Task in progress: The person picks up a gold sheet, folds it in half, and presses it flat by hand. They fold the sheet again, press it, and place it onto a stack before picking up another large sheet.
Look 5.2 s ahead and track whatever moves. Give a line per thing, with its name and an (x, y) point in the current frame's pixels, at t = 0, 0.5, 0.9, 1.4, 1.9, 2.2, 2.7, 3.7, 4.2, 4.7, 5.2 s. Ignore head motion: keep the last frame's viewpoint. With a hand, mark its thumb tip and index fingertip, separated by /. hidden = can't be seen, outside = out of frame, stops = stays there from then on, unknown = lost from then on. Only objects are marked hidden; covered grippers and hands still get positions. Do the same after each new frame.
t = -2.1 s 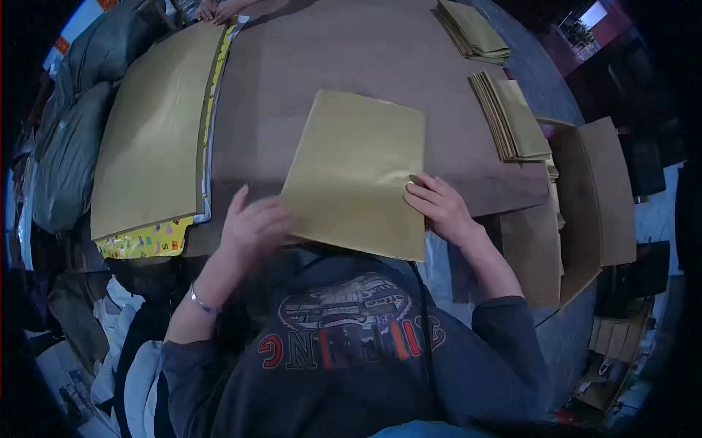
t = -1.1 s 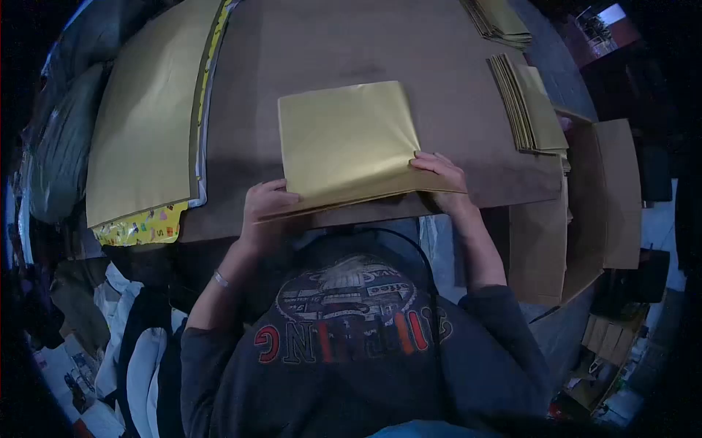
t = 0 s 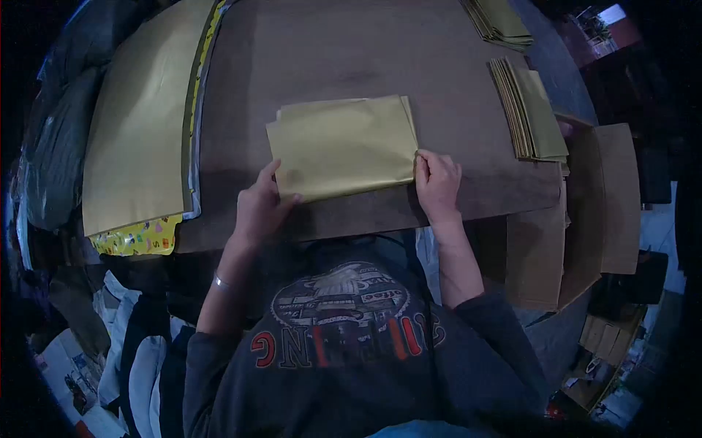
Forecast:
left hand: (289, 195)/(277, 160) (288, 190)/(281, 169) (288, 188)/(282, 169) (286, 183)/(282, 164) (286, 199)/(282, 177) (286, 200)/(284, 181) (288, 185)/(282, 172) (370, 178)/(362, 144) (327, 188)/(321, 153) (331, 190)/(323, 156) (350, 232)/(340, 191)
right hand: (420, 162)/(420, 155) (418, 154)/(422, 164) (419, 158)/(424, 167) (418, 157)/(423, 167) (418, 156)/(425, 166) (412, 150)/(420, 144) (342, 146)/(353, 113) (378, 134)/(394, 102) (298, 182)/(310, 141) (389, 162)/(402, 130) (388, 160)/(401, 129)

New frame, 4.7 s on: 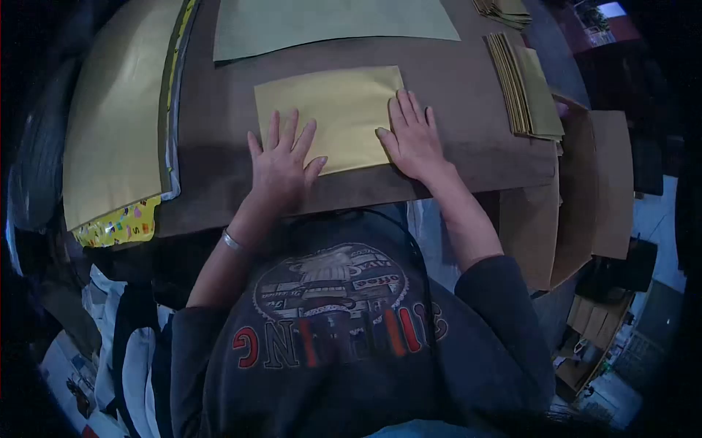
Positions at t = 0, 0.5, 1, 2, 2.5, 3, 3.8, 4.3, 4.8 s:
folded gold paper sheet: (333, 123) (328, 122) (332, 122) (314, 120) (330, 129) (327, 130) (329, 129) (333, 132) (334, 132)
left hand: (319, 161)/(311, 125) (340, 207)/(330, 162) (303, 221)/(284, 177) (220, 74)/(228, 68) (278, 88)/(268, 84) (342, 184)/(342, 153) (344, 185)/(350, 166) (343, 180)/(346, 163) (349, 182)/(354, 161)
right hand: (382, 131)/(396, 99) (381, 130)/(395, 98) (300, 177)/(301, 137) (451, 86)/(451, 84) (374, 79)/(384, 58) (348, 105)/(354, 76) (341, 85)/(342, 77) (386, 200)/(384, 181) (381, 196)/(383, 173)

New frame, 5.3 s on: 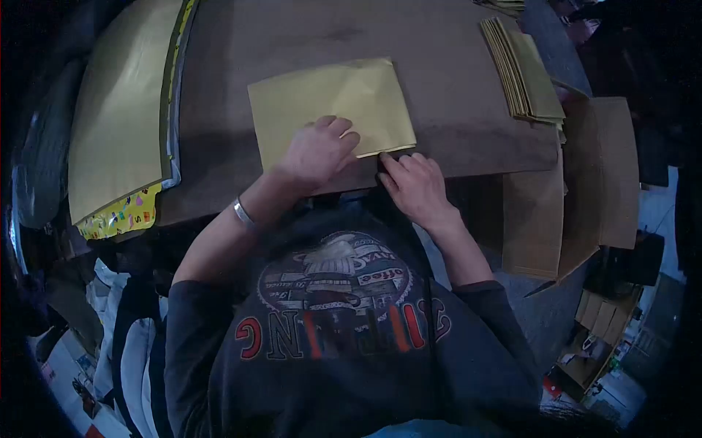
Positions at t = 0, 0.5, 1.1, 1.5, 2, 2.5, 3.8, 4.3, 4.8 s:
left hand: (351, 157)/(349, 142) (358, 157)/(353, 143) (351, 157)/(354, 151) (353, 161)/(358, 153) (354, 166)/(355, 154) (355, 164)/(359, 153) (268, 179)/(267, 175) (346, 126)/(349, 101) (335, 115)/(326, 82)
right hand: (384, 178)/(386, 156) (382, 172)/(382, 148) (374, 190)/(376, 165) (372, 196)/(373, 167) (372, 197)/(374, 168) (386, 174)/(384, 156) (393, 165)/(390, 149) (395, 166)/(391, 150) (378, 149)/(380, 133)

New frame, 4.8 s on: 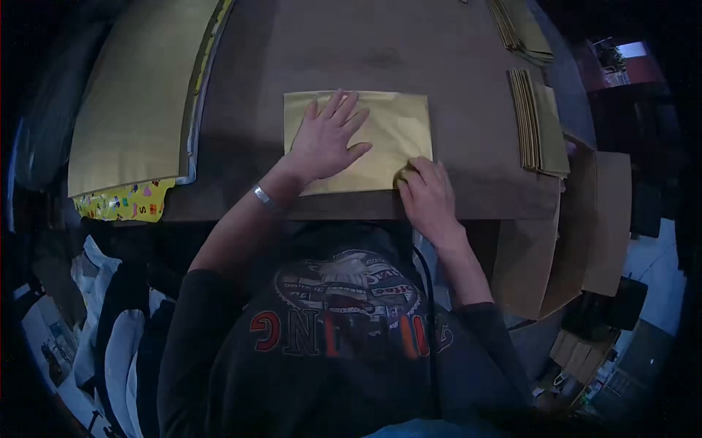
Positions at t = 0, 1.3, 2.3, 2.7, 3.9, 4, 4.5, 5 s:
folded gold paper sheet: (359, 141) (351, 140) (359, 140) (358, 143) (550, 126) stops
left hand: (367, 146)/(363, 110) (363, 132)/(358, 98) (300, 127)/(286, 94) (287, 180)/(266, 143) (290, 180)/(275, 152) stops
right hand: (402, 186)/(406, 171) (396, 118)/(410, 95) (414, 108)/(439, 92) (411, 98)/(419, 88) (543, 150)/(547, 147) (543, 151)/(544, 150) (544, 151)/(541, 155) (535, 155)/(539, 156)

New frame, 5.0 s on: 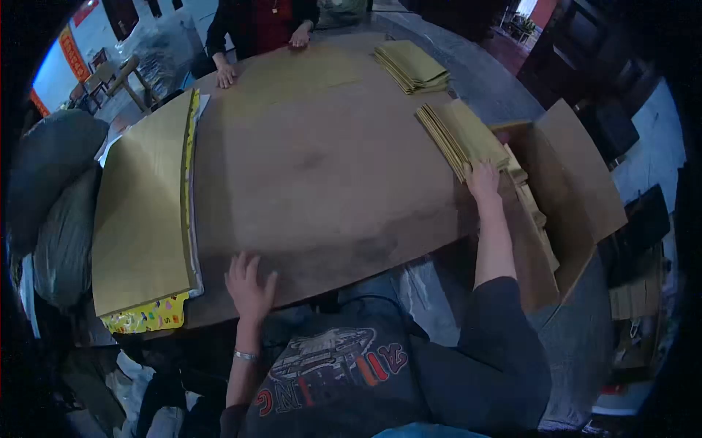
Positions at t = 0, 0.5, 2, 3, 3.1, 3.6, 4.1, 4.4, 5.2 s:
large gold paper sheet: (143, 206) (143, 206) (143, 206) (143, 206) (143, 206) (158, 206) (167, 205) stops
left hand: (272, 276)/(256, 258) (267, 274)/(254, 262) (206, 370)/(188, 386) (184, 323)/(157, 323) (181, 286)/(165, 282) (184, 283)/(165, 265) (168, 267)/(163, 267) (182, 288)/(164, 273) (167, 271)/(156, 268)
right hand: (466, 166)/(470, 164) (404, 216)/(408, 202) (286, 262)/(274, 238) (169, 263)/(158, 251) (169, 254)/(159, 244) (173, 247)/(164, 235) (179, 252)/(165, 249) (163, 252)/(163, 251) (175, 258)/(165, 253)

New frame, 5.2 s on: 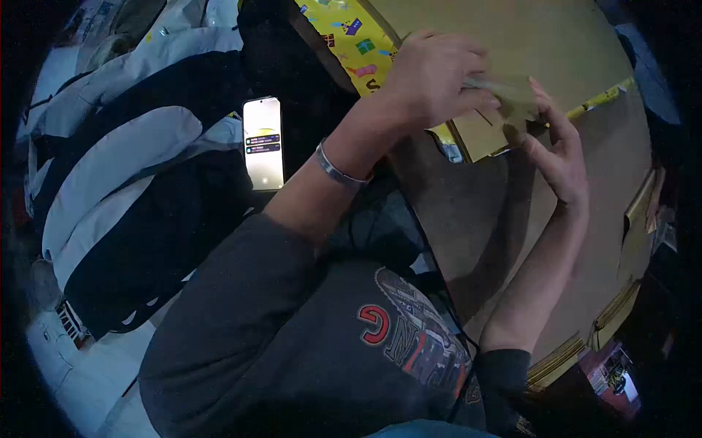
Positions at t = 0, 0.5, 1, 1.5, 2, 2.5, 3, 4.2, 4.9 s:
large gold paper sheet: (510, 33) (516, 41) (513, 52) (513, 46) (509, 43) (497, 18) outside (488, 66) (510, 62)
left hand: (492, 106)/(485, 72) (470, 131)/(479, 67) (463, 122)/(475, 79) (474, 98)/(474, 80) (488, 80)/(472, 75) (484, 103)/(476, 84) (505, 58)/(537, 55) outside outside
right hand: (519, 134)/(518, 100) (521, 96)/(514, 90) (519, 102)/(513, 99) (519, 101)/(516, 103) (530, 123)/(519, 101) (524, 97)/(518, 104) (602, 149)/(594, 145) (591, 181)/(581, 191) (601, 188)/(589, 191)

